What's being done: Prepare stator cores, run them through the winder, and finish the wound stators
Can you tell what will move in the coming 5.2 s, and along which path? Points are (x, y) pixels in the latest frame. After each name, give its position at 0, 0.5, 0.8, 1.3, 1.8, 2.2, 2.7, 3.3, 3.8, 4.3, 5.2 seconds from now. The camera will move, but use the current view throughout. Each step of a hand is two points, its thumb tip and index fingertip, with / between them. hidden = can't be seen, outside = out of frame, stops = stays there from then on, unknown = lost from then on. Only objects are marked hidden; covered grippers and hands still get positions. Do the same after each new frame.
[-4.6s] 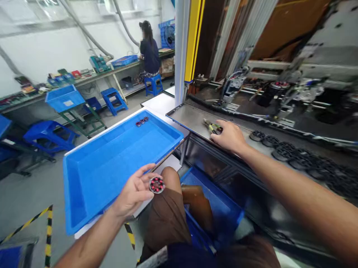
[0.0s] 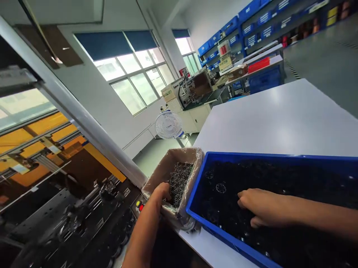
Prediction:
silver stator core: hidden (178, 217) outside outside outside outside outside outside outside outside outside
left hand: (172, 194)/(169, 190) (178, 219)/(174, 206) outside/(197, 258) outside/(205, 266) outside outside outside/(207, 266) outside/(195, 258) outside outside outside
right hand: (251, 220)/(244, 216) (221, 212)/(210, 203) outside outside outside outside (210, 266)/(206, 241) (217, 199)/(215, 201) outside outside outside

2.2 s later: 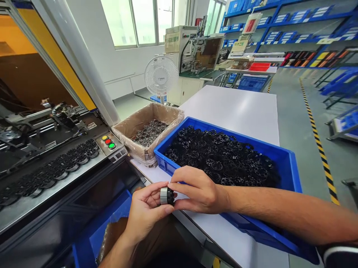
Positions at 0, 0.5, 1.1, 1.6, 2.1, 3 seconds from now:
silver stator core: (164, 196) (164, 193) (156, 188) (171, 193) (166, 194) (166, 194)
black plastic end cap: (171, 197) (169, 194) (151, 190) (165, 194) (161, 195) (160, 194)
left hand: (175, 208)/(169, 181) (167, 201)/(165, 181) (167, 198)/(160, 175) (185, 206)/(174, 178) (181, 207)/(170, 179) (180, 204)/(171, 180)
right hand: (172, 207)/(168, 189) (170, 181)/(171, 169) (190, 145)/(188, 147) (182, 189)/(176, 188) (178, 191)/(172, 188) (175, 196)/(171, 186)

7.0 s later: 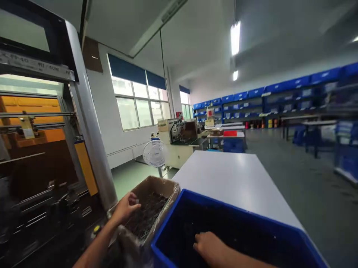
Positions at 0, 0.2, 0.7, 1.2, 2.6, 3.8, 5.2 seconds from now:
silver stator core: hidden (132, 230) outside outside outside outside outside
left hand: (143, 202)/(141, 198) (141, 232)/(139, 215) outside outside outside outside outside
right hand: (205, 245)/(202, 250) (200, 230)/(193, 237) outside outside outside outside outside

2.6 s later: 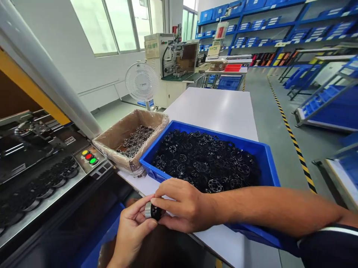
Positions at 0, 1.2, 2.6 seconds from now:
silver stator core: (148, 211) (132, 204) (148, 215)
black plastic end cap: (156, 212) hidden (143, 217)
black plastic end cap: hidden (157, 185) (153, 215)
left hand: (157, 219)/(153, 195) (140, 207)/(139, 191) (163, 227)/(153, 197)
right hand: (158, 217)/(154, 205) (160, 180)/(154, 181) (159, 222)/(152, 209)

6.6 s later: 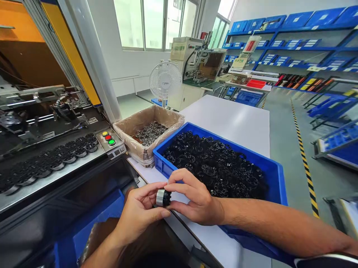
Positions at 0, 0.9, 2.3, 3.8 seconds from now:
silver stator core: (160, 197) (158, 196) (150, 189) (159, 197)
black plastic end cap: (167, 198) (167, 197) (146, 193) (153, 198)
left hand: (171, 212)/(166, 183) (172, 210)/(164, 182) (160, 192)/(156, 173) (169, 209)/(164, 186)
right hand: (168, 202)/(165, 188) (168, 199)/(166, 190) (190, 154)/(189, 157) (175, 200)/(164, 198)

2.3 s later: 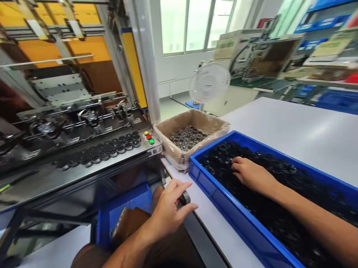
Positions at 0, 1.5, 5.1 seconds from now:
silver stator core: (186, 197) (199, 210) hidden
black plastic end cap: (182, 199) (193, 209) hidden
left hand: (197, 204)/(193, 182) (213, 229)/(205, 200) unknown
right hand: (234, 170)/(232, 172) (223, 222)/(208, 214) unknown

